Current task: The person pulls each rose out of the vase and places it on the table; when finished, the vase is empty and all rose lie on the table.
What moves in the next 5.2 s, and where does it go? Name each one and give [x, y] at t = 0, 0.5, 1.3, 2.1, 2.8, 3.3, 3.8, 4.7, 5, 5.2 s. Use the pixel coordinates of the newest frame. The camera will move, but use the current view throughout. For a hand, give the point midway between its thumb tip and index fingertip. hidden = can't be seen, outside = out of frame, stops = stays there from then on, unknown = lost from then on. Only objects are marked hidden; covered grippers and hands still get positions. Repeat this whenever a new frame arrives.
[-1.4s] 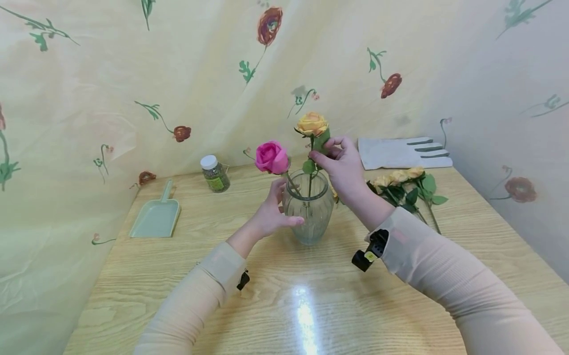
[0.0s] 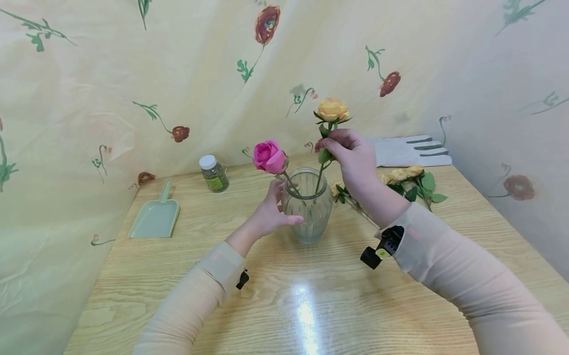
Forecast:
yellow rose: [325, 156] [345, 142] [377, 125] [398, 131] [406, 144] [389, 165] [367, 185] [343, 194] stops
right hand: [334, 138] [361, 118] [401, 103] [431, 115] [437, 125] [403, 140] [369, 163] [349, 188] [347, 193] [348, 195]

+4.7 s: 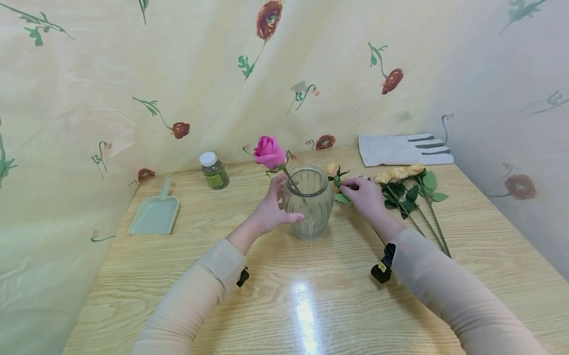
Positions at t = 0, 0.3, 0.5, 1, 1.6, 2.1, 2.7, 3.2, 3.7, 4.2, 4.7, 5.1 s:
yellow rose: [345, 192] [344, 194] [344, 195] [341, 200] [343, 200] [345, 205] stops
right hand: [350, 186] [348, 191] [349, 193] [346, 197] [346, 200] [344, 189] [335, 157] [316, 159] [301, 169] [293, 176] [293, 177] [298, 169]

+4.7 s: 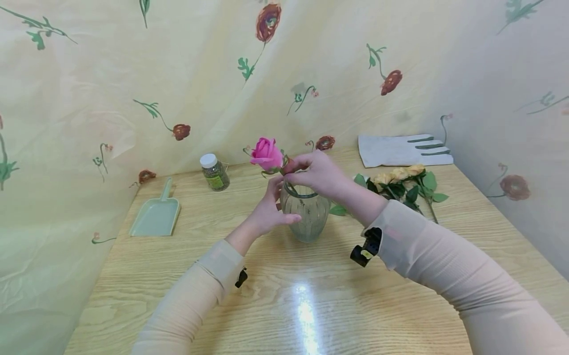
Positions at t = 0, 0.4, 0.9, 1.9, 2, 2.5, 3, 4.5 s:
pink rose: [282, 171] [287, 166] [307, 143] [361, 128] [366, 127] [386, 129] [404, 136] [393, 162]
right hand: [293, 178] [297, 169] [316, 146] [373, 120] [379, 120] [401, 123] [423, 129] [406, 150]

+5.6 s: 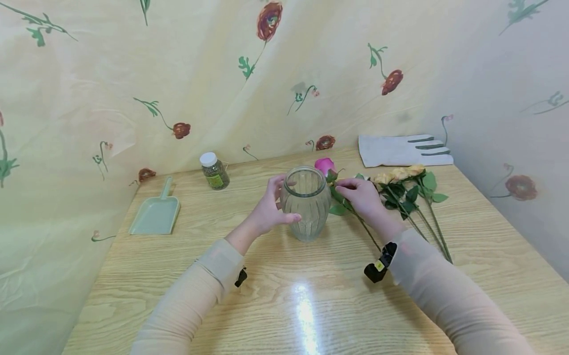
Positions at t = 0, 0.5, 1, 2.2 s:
pink rose: [342, 194] [335, 204] [335, 205] [334, 210]
right hand: [345, 186] [338, 197] [340, 203] [339, 203]

